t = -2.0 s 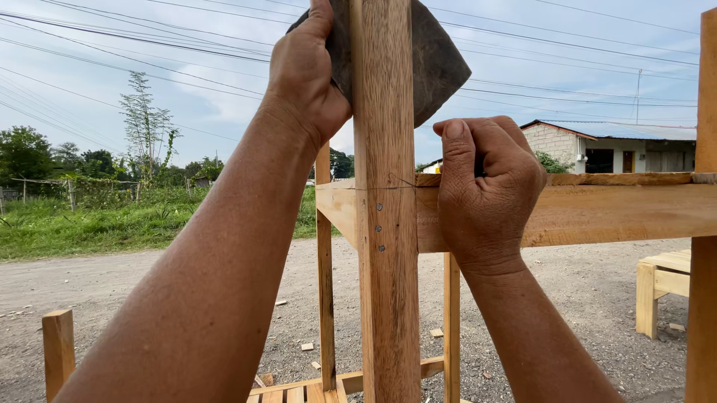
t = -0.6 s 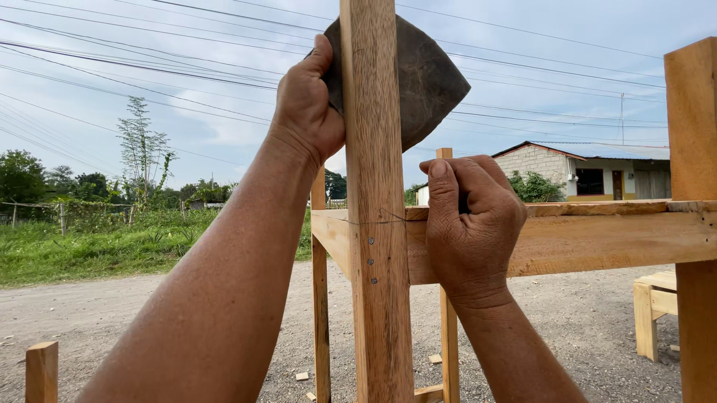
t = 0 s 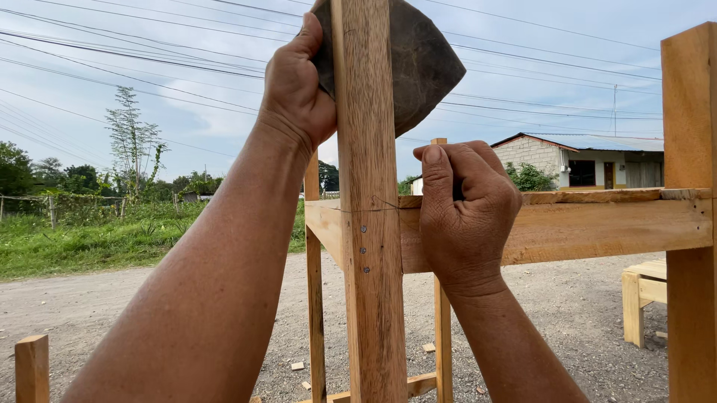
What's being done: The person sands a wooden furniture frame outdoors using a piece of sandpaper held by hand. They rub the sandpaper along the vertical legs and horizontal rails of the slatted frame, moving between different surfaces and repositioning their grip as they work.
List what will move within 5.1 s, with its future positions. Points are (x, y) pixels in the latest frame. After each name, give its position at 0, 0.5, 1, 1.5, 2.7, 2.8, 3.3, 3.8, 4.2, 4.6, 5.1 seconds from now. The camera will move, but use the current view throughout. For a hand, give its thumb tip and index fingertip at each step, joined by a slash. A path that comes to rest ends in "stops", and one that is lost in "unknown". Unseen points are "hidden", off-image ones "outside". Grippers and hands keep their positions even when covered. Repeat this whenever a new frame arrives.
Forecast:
dark gray sandpaper sheet: (387, 65) (385, 55) (383, 46) (399, 40) (377, 122) (376, 124) (449, 81) (518, 118) (520, 159) (513, 191) (507, 188)
left hand: outside outside outside outside (282, 79)/(331, 80) (288, 86)/(331, 90) (454, 115)/(471, 81) (440, 86)/(443, 78) (455, 113)/(440, 101) (497, 162)/(485, 117) (492, 150)/(486, 98)
right hand: (432, 145)/(420, 157) (423, 144)/(412, 153) (422, 147)/(411, 156) (423, 146)/(412, 158) (416, 150)/(406, 159) (417, 151)/(407, 160) (471, 142)/(544, 83) (617, 166)/(585, 122) (603, 179)/(556, 146) (467, 240)/(480, 200) (444, 237)/(452, 202)

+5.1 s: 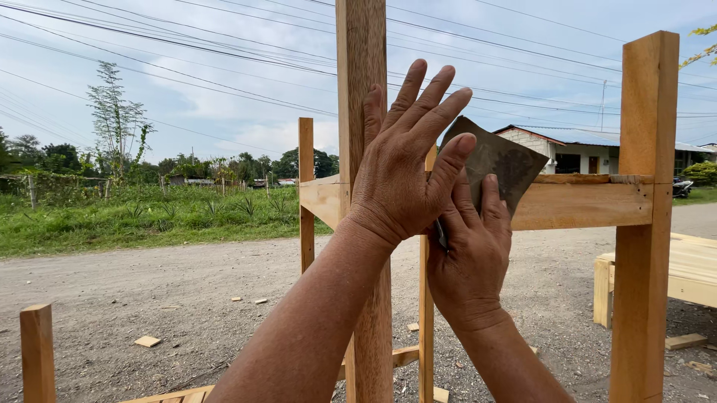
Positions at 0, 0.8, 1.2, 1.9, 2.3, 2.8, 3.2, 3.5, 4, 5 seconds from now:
dark gray sandpaper sheet: (487, 174) (485, 173) (467, 171) (525, 187) (497, 195) (513, 191) (518, 183) (451, 200) (456, 202) (471, 174)
left hand: (474, 138)/(471, 90) (465, 136)/(465, 102) (464, 138)/(463, 96) (475, 138)/(476, 96) (470, 132)/(471, 90) (457, 121)/(457, 91) (457, 126)/(458, 101) (446, 119)/(454, 97) (443, 120)/(454, 103) (447, 126)/(451, 110)
right hand: (430, 218)/(438, 186) (448, 216)/(442, 179) (415, 202)/(408, 176) (491, 219)/(496, 186) (478, 229)/(476, 194) (495, 223)/(496, 192) (484, 215)/(489, 201) (399, 243)/(402, 229) (407, 242)/(409, 229) (426, 209)/(425, 206)

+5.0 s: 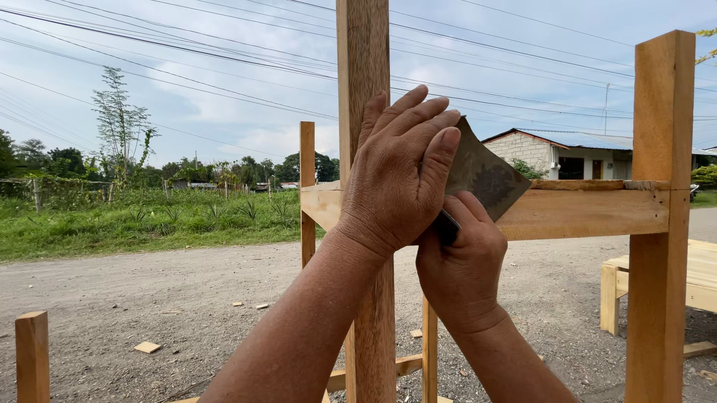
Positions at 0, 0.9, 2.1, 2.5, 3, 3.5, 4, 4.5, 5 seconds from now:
dark gray sandpaper sheet: (476, 179) (444, 169) (456, 154) (446, 148) (439, 179) (502, 200) (527, 201) (560, 194) (522, 176)
left hand: (452, 130)/(456, 114) (434, 134)/(438, 87) (448, 134)/(448, 87) (433, 139)/(442, 98) (414, 119)/(439, 91) (504, 154)/(489, 118) (520, 161)/(498, 116) (513, 169)/(485, 131) (500, 170)/(465, 142)
right hand: (430, 216)/(429, 212) (442, 202)/(443, 160) (414, 182)/(415, 149) (392, 181)/(393, 154) (400, 235)/(398, 195) (458, 254)/(457, 226) (489, 256)/(489, 226) (550, 236)/(552, 204) (533, 209)/(522, 178)

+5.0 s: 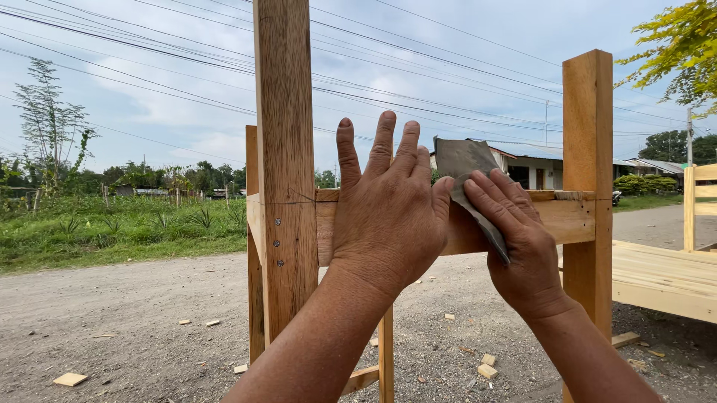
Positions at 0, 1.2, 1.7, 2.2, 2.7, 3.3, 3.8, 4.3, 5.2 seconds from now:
dark gray sandpaper sheet: (468, 185) (617, 168) (487, 179) (504, 173) (526, 170) (470, 171) (484, 181) (560, 196) (534, 207)
left hand: (446, 178)/(413, 150) (452, 190)/(418, 171) (450, 187)/(413, 176) (445, 190)/(412, 177) (456, 188)/(417, 177) (458, 181)/(422, 170) stops
right hand: (479, 217)/(467, 187) (596, 203)/(617, 173) (508, 203)/(494, 175) (513, 207)/(508, 180) (516, 213)/(520, 182) (482, 220)/(476, 187) (494, 225)/(494, 192) (538, 240)/(552, 212) (516, 254)/(528, 227)

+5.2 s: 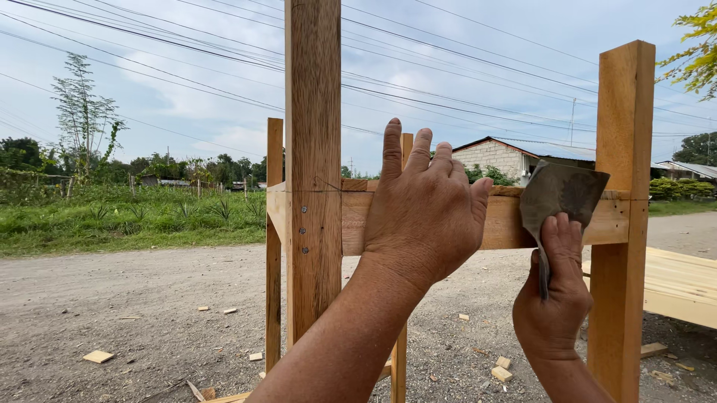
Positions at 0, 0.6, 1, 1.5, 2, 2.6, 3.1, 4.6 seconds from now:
dark gray sandpaper sheet: (560, 207) (628, 220) (621, 223) (636, 221) (618, 214) (547, 199) (591, 178) (609, 226)
left hand: (485, 180)/(444, 163) (482, 182)/(441, 163) (478, 180)/(438, 163) (479, 182)/(438, 165) (478, 182)/(438, 163) (481, 182)/(439, 165) (483, 182)/(442, 159) (479, 173)/(464, 128)
right hand: (539, 256)/(552, 228) (598, 256)/(607, 244) (590, 250)/(604, 229) (589, 255)/(585, 261) (581, 236)/(602, 216) (526, 251)/(540, 214) (560, 214)/(570, 185) (575, 244)/(596, 223)

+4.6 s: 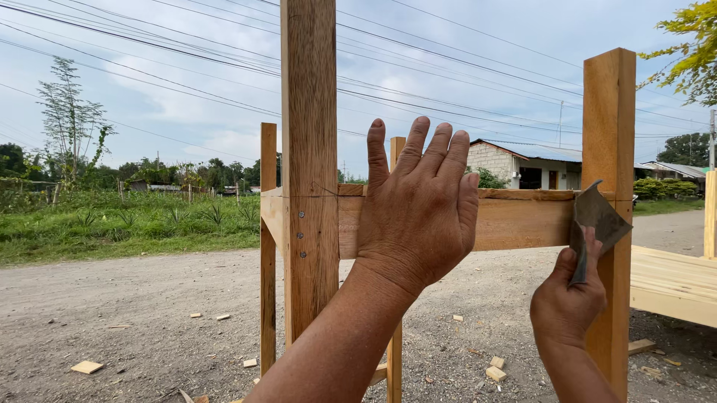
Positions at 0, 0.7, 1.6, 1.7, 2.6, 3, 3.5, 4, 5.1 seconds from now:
dark gray sandpaper sheet: (596, 226) (508, 222) (509, 226) (547, 219) (550, 216) (520, 220) (522, 215) (550, 217) (618, 201)
left hand: (470, 176)/(455, 132) (462, 178)/(441, 141) (462, 184)/(436, 212) (463, 186)/(437, 215) (466, 183)/(442, 214) (467, 183)/(445, 212) (467, 186)/(443, 213) (469, 186)/(440, 217) (468, 187)/(439, 217)
right hand: (564, 244)/(584, 223) (501, 266)/(502, 235) (499, 272)/(498, 240) (531, 255)/(534, 224) (537, 252)/(539, 222) (511, 267)/(511, 239) (515, 261)/(514, 231) (539, 256)/(541, 226) (603, 224)/(612, 208)

